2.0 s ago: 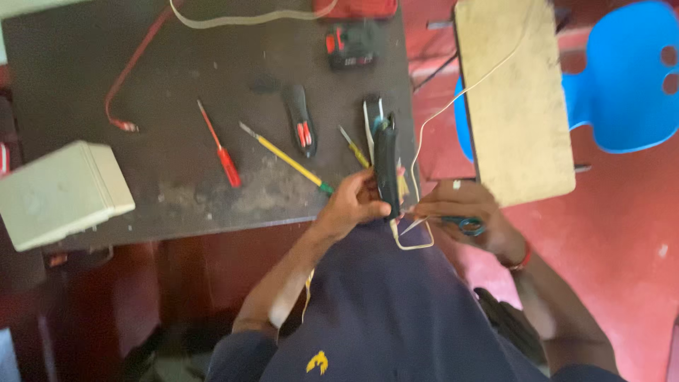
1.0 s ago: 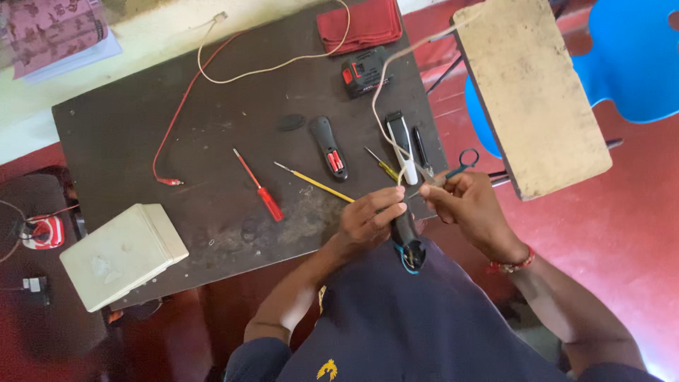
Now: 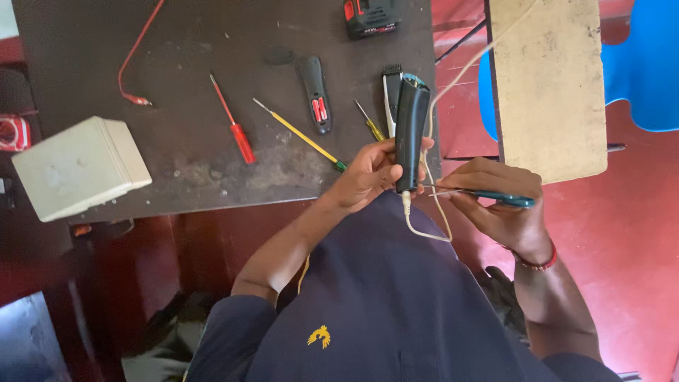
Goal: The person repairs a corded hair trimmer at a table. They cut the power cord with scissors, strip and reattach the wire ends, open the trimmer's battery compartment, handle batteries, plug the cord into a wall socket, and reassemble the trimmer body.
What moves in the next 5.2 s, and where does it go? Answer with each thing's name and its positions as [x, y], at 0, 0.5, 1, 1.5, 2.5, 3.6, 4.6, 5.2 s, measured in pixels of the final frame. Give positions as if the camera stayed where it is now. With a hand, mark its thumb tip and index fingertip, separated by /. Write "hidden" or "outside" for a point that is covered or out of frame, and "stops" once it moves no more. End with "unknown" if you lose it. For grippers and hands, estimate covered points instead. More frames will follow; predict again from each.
black and blue hair trimmer: [410, 133] [417, 143] [404, 135] [382, 132] [389, 133] [382, 133] [384, 136] [390, 133]
blue-handled scissors: [483, 194] [477, 204] [469, 187] [450, 180] [461, 182] [498, 149] [494, 155] [491, 155]
white charging cable: [451, 87] [460, 93] [459, 90] [443, 78] [443, 59] [463, 67] [433, 52] [438, 59]
left hand: [396, 171]/[428, 143] [399, 184]/[434, 154] [394, 186]/[419, 143] [383, 186]/[401, 140] [393, 184]/[398, 137] [405, 170]/[396, 139] [375, 147]/[393, 120] [390, 156]/[397, 127]
right hand: [448, 193]/[443, 181] [444, 204]/[437, 191] [436, 193]/[427, 179] [415, 191]/[410, 177] [425, 181]/[420, 173] [484, 148]/[479, 153] [476, 156]/[474, 159] [471, 157]/[468, 161]

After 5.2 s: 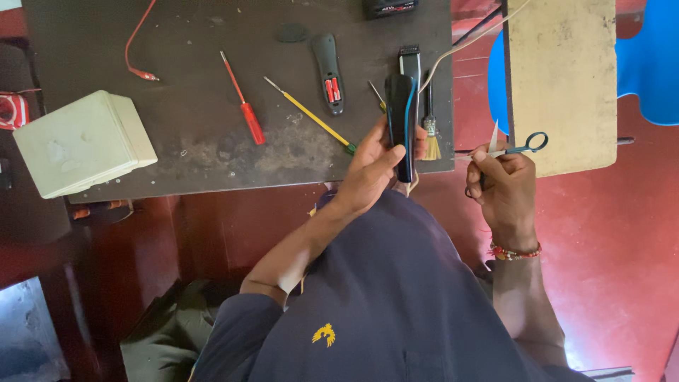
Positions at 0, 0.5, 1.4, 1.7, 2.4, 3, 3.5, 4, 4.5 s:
black and blue hair trimmer: [401, 125] [394, 118] [385, 125] [384, 123] [386, 132] [381, 152] [338, 168] [295, 156] [305, 113]
blue-handled scissors: [501, 152] [498, 154] [495, 155] [494, 155] [491, 157] [483, 159] [451, 153] [406, 152] [408, 186]
white charging cable: [454, 50] [445, 37] [439, 36] [456, 47] [456, 55] [466, 72] [426, 64] [389, 58] [426, 82]
left hand: [401, 149]/[407, 119] [394, 141]/[393, 105] [378, 129]/[398, 114] [376, 126]/[397, 116] [372, 135]/[403, 125] [360, 152]/[399, 154] [311, 168]/[353, 184] [269, 157]/[311, 175] [283, 91]/[323, 106]
right hand: [480, 153]/[477, 157] [478, 153]/[476, 158] [475, 156]/[473, 161] [474, 156]/[471, 160] [471, 157]/[469, 162] [462, 160]/[460, 164] [427, 154]/[426, 159] [384, 154]/[382, 154] [377, 180]/[377, 177]

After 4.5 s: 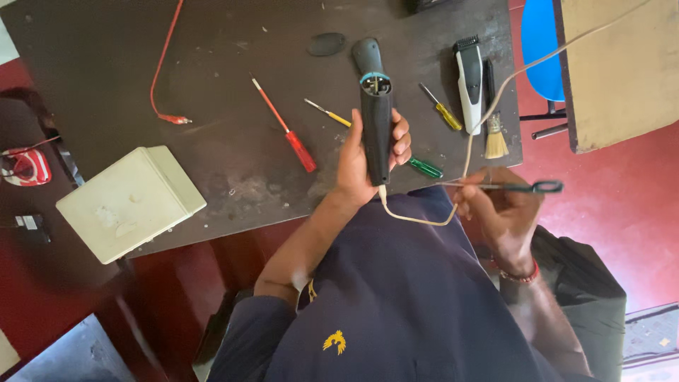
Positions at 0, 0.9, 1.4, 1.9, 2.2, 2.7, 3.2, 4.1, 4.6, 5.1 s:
black and blue hair trimmer: [376, 129] [448, 115] [562, 132] [574, 202] [547, 283] [535, 273] [520, 144] [551, 165] [547, 159] [547, 151]
blue-handled scissors: [504, 187] [487, 203] [554, 213] [588, 277] [570, 314] [590, 317] [620, 322] [573, 291] [603, 284] [595, 252]
white charging cable: [513, 74] [507, 65] outside [632, 133] [603, 250] [621, 239] [552, 143] [608, 76] [568, 92] [583, 79]
left hand: [350, 112]/[394, 118] [430, 88]/[469, 107] [568, 101]/[570, 131] [566, 203]/[586, 189] [526, 296]/[562, 267] [566, 254]/[586, 249] [578, 85]/[585, 114] [540, 148]/[556, 170] [538, 140]/[569, 159] [534, 137]/[568, 143]
right hand: [466, 186]/[465, 182] [481, 211]/[474, 177] [543, 209]/[550, 199] [577, 273]/[566, 263] [561, 305]/[538, 305] [593, 306]/[565, 303] [618, 329]/[598, 307] [561, 288]/[567, 279] [573, 260]/[586, 255] [567, 233]/[570, 221]

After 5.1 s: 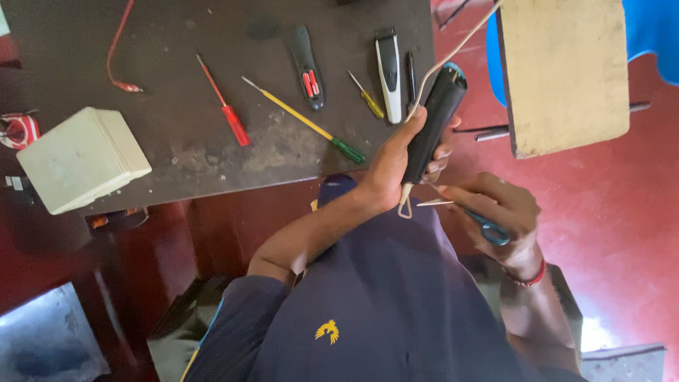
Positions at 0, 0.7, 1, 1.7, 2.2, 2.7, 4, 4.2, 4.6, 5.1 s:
black and blue hair trimmer: [434, 123] [382, 90] [347, 79] [377, 64] [401, 53] [358, 15] outside outside outside [399, 6]
blue-handled scissors: [472, 216] [403, 144] [368, 131] [418, 115] [462, 101] [439, 53] [439, 60] [464, 58] [486, 50] [472, 59]
white charging cable: [451, 53] outside outside outside outside outside outside outside outside outside
left hand: [415, 105]/[457, 118] [368, 77]/[393, 90] [336, 59]/[368, 72] [370, 48]/[403, 57] [384, 45]/[418, 48] [330, 12]/[383, 4] outside outside outside [370, 15]/[395, 9]
right hand: [451, 200]/[445, 183] [391, 145]/[393, 137] [359, 132]/[353, 120] [408, 96]/[404, 92] [444, 111]/[443, 103] [403, 64]/[406, 55] [412, 66]/[410, 44] [434, 64]/[433, 46] [456, 58]/[454, 43] [442, 69]/[442, 67]

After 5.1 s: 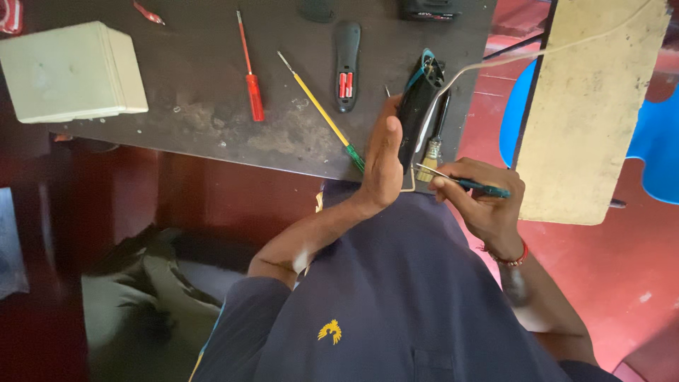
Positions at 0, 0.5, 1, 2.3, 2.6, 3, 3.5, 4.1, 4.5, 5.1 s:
black and blue hair trimmer: [418, 110] [386, 129] [394, 91] [411, 102] [408, 100] [369, 99] [366, 109] [402, 114] [434, 109] [447, 105]
blue-handled scissors: [464, 183] [433, 157] [462, 196] [459, 181] [447, 187] [415, 174] [390, 180] [404, 184] [460, 171] [483, 146]
white charging cable: [499, 63] [457, 7] [513, 122] [488, 89] [489, 77] [538, 78] [591, 91] outside outside outside
left hand: [387, 119]/[415, 100] [366, 159]/[384, 111] [372, 81]/[420, 89] [389, 102]/[431, 87] [386, 102]/[427, 91] [352, 102]/[391, 84] [347, 96]/[388, 99] [391, 94]/[423, 109] [423, 91]/[453, 103] [437, 94]/[458, 100]
right hand: [435, 178]/[436, 174] [417, 153]/[411, 160] [429, 171]/[437, 170] [431, 173]/[430, 163] [417, 178]/[417, 163] [390, 174]/[391, 162] [375, 180]/[372, 162] [416, 181]/[390, 163] [446, 171]/[438, 157] [467, 154]/[466, 146]

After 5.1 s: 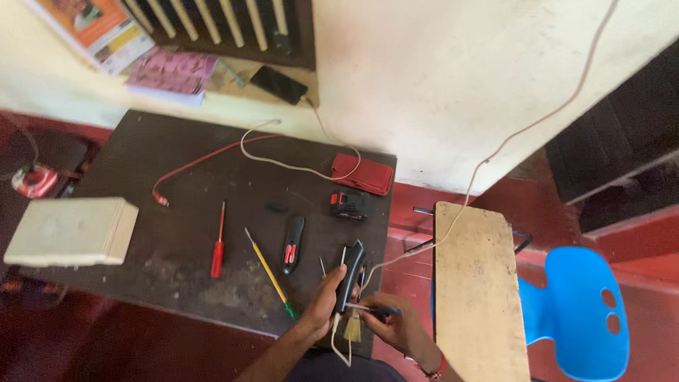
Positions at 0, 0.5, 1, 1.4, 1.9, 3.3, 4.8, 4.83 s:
black and blue hair trimmer: [349, 276] [345, 275] [330, 264] [324, 259] [344, 252] [370, 285] [383, 278] [385, 279]
blue-handled scissors: [373, 310] [367, 313] [359, 299] [359, 300] [387, 308] [400, 326] [391, 323] [394, 324]
white charging cable: [486, 160] [474, 170] [429, 241] [404, 254] [410, 245] [440, 261] [449, 255] [451, 255]
left hand: [340, 266]/[358, 274] [324, 255]/[355, 272] [308, 252]/[334, 270] [313, 251]/[328, 267] [330, 239]/[366, 252] [363, 276]/[374, 288] [369, 270]/[391, 276] [371, 271]/[393, 277]
right hand: [362, 315]/[361, 309] [353, 314]/[345, 301] [340, 305]/[339, 297] [336, 295]/[340, 292] [373, 302]/[376, 294] [396, 335]/[406, 335] [391, 334]/[399, 330] [394, 335]/[401, 331]

